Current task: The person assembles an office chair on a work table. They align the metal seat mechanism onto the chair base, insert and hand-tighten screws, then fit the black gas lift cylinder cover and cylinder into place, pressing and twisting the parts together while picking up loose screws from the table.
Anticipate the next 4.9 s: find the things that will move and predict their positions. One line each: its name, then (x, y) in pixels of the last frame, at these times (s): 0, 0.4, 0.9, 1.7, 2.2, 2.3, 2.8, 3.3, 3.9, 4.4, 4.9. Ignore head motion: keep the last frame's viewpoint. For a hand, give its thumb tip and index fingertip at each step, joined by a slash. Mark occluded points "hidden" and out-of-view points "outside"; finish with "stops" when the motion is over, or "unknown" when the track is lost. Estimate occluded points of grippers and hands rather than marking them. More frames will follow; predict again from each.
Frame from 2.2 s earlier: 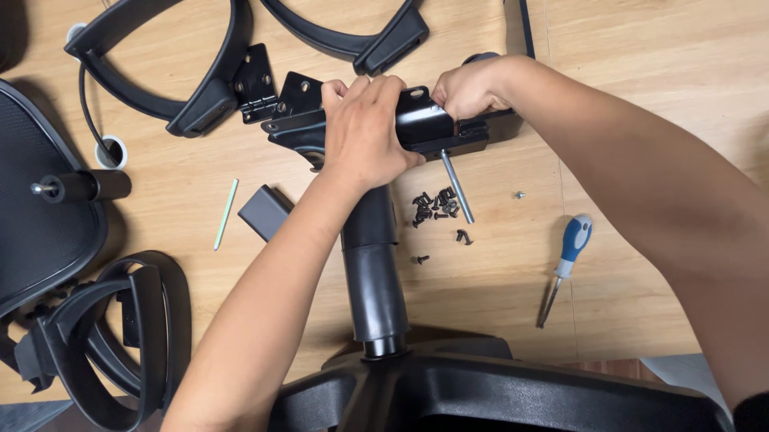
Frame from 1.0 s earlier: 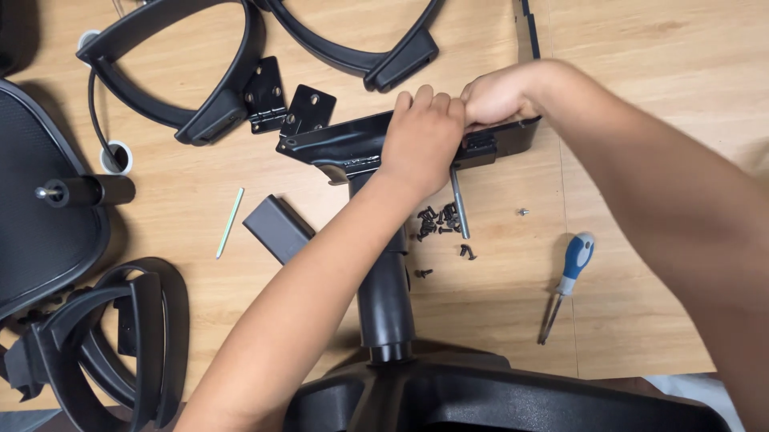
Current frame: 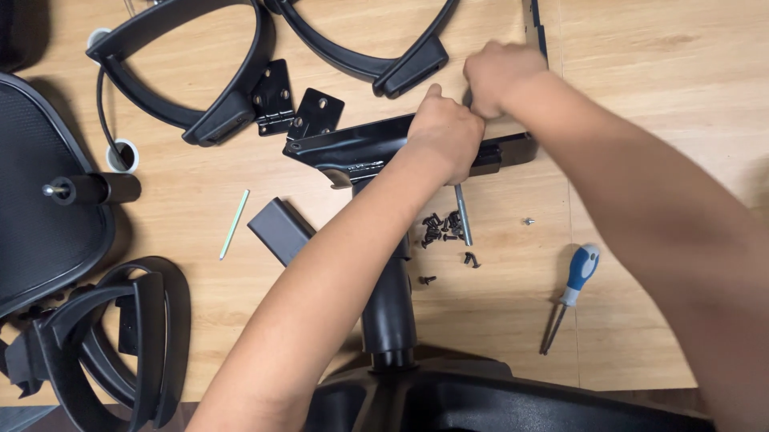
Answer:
long silver threaded bolt: (463, 214) (462, 215) (463, 217) hidden hidden hidden (500, 231) stops
wide black plastic tension knob: (469, 98) (538, 153) (514, 208) (460, 212) (434, 214) (436, 219) (447, 235) (463, 223) (503, 259) (510, 273) (492, 290)
narrow black sleeve with coil spring: hidden (589, 143) (558, 214) (501, 204) (476, 210) (472, 217) (461, 242) (491, 233) (513, 215) (506, 220) (482, 252)
left hand: (448, 163)/(456, 151) (444, 161)/(454, 147) (443, 160)/(473, 129) (454, 183)/(455, 179) (420, 171)/(432, 191) (423, 175)/(438, 192) (436, 182)/(462, 198) (453, 183)/(462, 191) (505, 280)/(507, 220) (522, 317)/(502, 214) (514, 319)/(461, 239)
right hand: (482, 111)/(481, 88) (543, 175)/(547, 126) (522, 218)/(514, 185) (495, 151)/(486, 166) (468, 243)/(482, 184) (461, 250)/(478, 201) (463, 264)/(452, 229) (472, 250)/(498, 211) (513, 243)/(523, 200) (533, 225)/(523, 184) (496, 262)/(479, 229)

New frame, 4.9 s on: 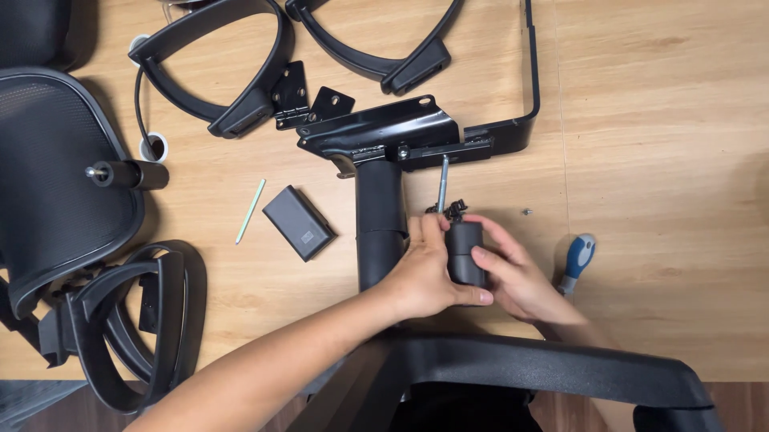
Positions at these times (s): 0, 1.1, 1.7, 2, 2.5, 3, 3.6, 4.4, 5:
black metal seat mechanism: (381, 131) (381, 131) (381, 131) (381, 131) (381, 131) (381, 131) (381, 131) (381, 131) (393, 142)
long silver threaded bolt: (443, 184) (444, 177) (443, 172) (448, 173) (458, 174) (453, 180) (439, 164) stops
wide black plastic tension knob: (469, 269) (471, 274) (479, 280) (487, 278) (497, 285) (489, 285) (464, 240) (465, 240) (461, 246)
narrow black sleeve with coil spring: (464, 239) (462, 234) (469, 239) (480, 237) (490, 243) (477, 241) (455, 202) (454, 204) (451, 207)
left hand: (489, 297)/(444, 226) (461, 197)/(457, 198) (462, 204)/(457, 204) (474, 210)/(461, 207) (476, 219)/(463, 203) (455, 183)/(462, 193) (454, 182)/(456, 189) (444, 174)/(443, 182) (430, 162)/(445, 139)
right hand: (478, 250)/(464, 221) (473, 239)/(459, 214) (483, 244)/(464, 221) (493, 243)/(474, 219) (504, 250)/(485, 224) (491, 245)/(470, 221) (467, 201)/(449, 189) (458, 185)/(438, 204) (455, 191)/(446, 203)

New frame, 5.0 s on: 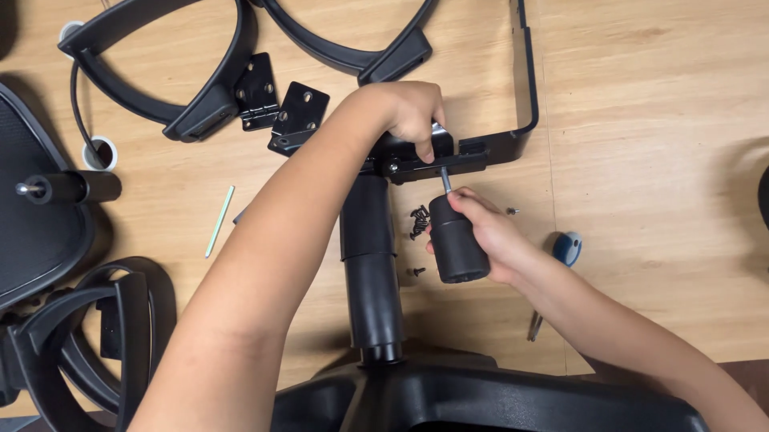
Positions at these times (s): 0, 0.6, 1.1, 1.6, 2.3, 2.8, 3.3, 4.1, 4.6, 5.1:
black metal seat mechanism: (382, 144) (347, 133) stops
long silver threaded bolt: (446, 181) hidden hidden hidden hidden hidden hidden (449, 202) (453, 230) (454, 235)
wide black plastic tension knob: (460, 253) (454, 226) (459, 225) (453, 228) (457, 228) (454, 231) (449, 241) (454, 236) (468, 268) (459, 287)
narrow black sleeve with coil spring: (447, 211) (442, 181) (448, 178) (446, 180) (448, 180) (446, 182) (443, 183) stops
left hand: (422, 163)/(436, 135) (434, 160)/(441, 141) (437, 174)/(440, 141) (445, 165)/(447, 145) stops
right hand: (451, 195)/(441, 206) (454, 159)/(423, 179) (471, 198)/(440, 196) (476, 196)/(436, 212) (462, 224)/(459, 210) (462, 230)/(465, 214) (461, 230)/(442, 227) (468, 218)/(434, 225) (479, 259)/(458, 237) (453, 308)/(459, 264)

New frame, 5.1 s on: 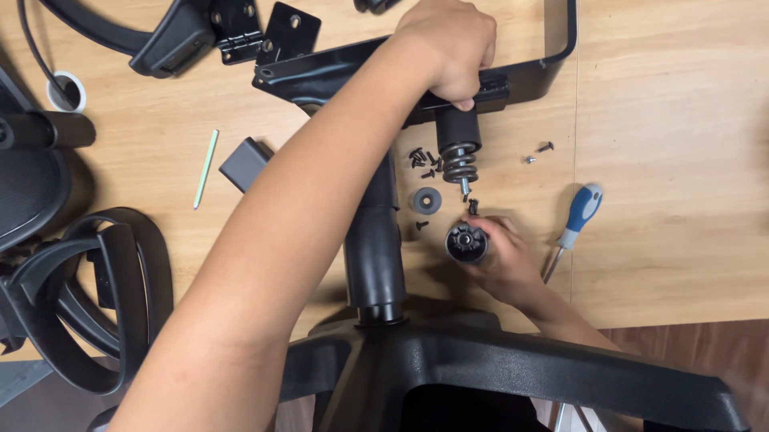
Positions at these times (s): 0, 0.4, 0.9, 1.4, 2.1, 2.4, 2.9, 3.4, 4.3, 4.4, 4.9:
flat dark round washer: (427, 200) (427, 200) (427, 200) (429, 213) (429, 212) (454, 244) stops
right hand: (460, 264)/(468, 218) (452, 233)/(455, 203) (438, 201)/(431, 192) (441, 197)/(441, 201) (444, 213)/(446, 201) (467, 244)/(465, 237) (464, 240)/(465, 232) (472, 241)/(463, 226) (460, 243)/(457, 234) (461, 245)/(455, 238) (464, 250)/(463, 246)

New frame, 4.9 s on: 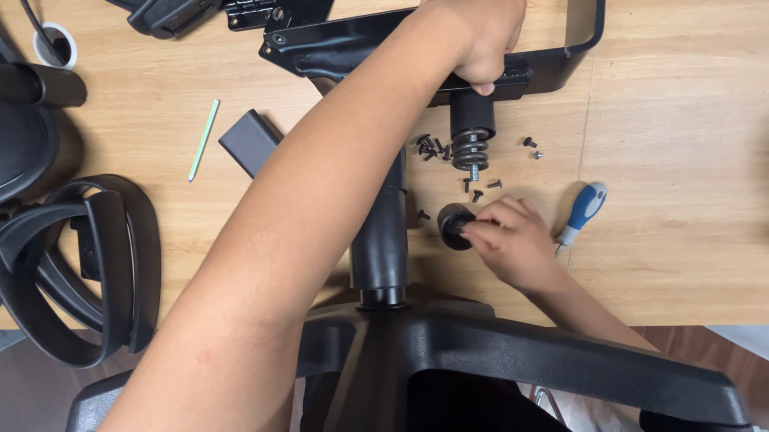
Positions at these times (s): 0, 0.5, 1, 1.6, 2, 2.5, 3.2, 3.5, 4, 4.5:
wide black plastic tension knob: (457, 227) (457, 227) (457, 227) (457, 227) (457, 227) (457, 227) (457, 227) (457, 227) (467, 210) (470, 199)
flat dark round washer: (458, 228) (454, 229) (451, 230) (457, 226) (454, 227) (456, 227) (461, 221) (461, 221) (464, 214) hidden
right hand: (467, 238)/(467, 234) (459, 232)/(462, 223) (457, 234)/(460, 230) (462, 233)/(463, 231) (458, 232)/(461, 229) (462, 232)/(463, 231) (501, 143)/(466, 159) (485, 241)/(497, 200) (447, 236)/(469, 193) (465, 218)/(466, 190)

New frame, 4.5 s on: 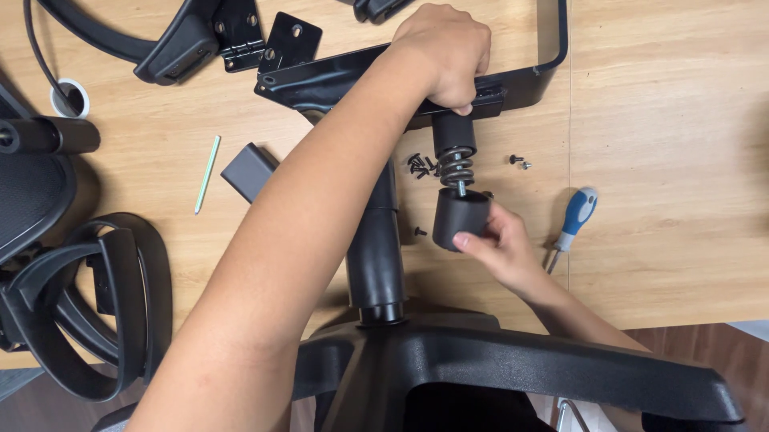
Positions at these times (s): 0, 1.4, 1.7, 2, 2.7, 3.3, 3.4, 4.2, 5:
black metal seat mechanism: (344, 76) (343, 75) (342, 74) (342, 80) (347, 70) (346, 76) (346, 76) (343, 66) (343, 58)
wide black plastic tension knob: (460, 220) (467, 186) (456, 182) (457, 182) (445, 171) (447, 165) stops
narrow black sleeve with coil spring: (454, 136) (451, 133) (450, 131) (447, 134) (444, 133) (441, 132) (443, 132) (441, 121) (449, 114)
left hand: (459, 111)/(458, 88) (458, 110)/(457, 86) (455, 108)/(459, 82) (448, 105)/(452, 90) (448, 104)/(449, 85) (468, 119)/(451, 87) (469, 120)/(449, 89) (444, 106)/(442, 76) (426, 93)/(472, 51)
right hand: (456, 238)/(456, 211) (487, 165)/(450, 184) (477, 167)/(438, 176) (475, 151)/(438, 162) (470, 130)/(434, 150) (474, 131)/(428, 147) (475, 130)/(429, 145) (470, 126)/(425, 144) (470, 129)/(429, 135)

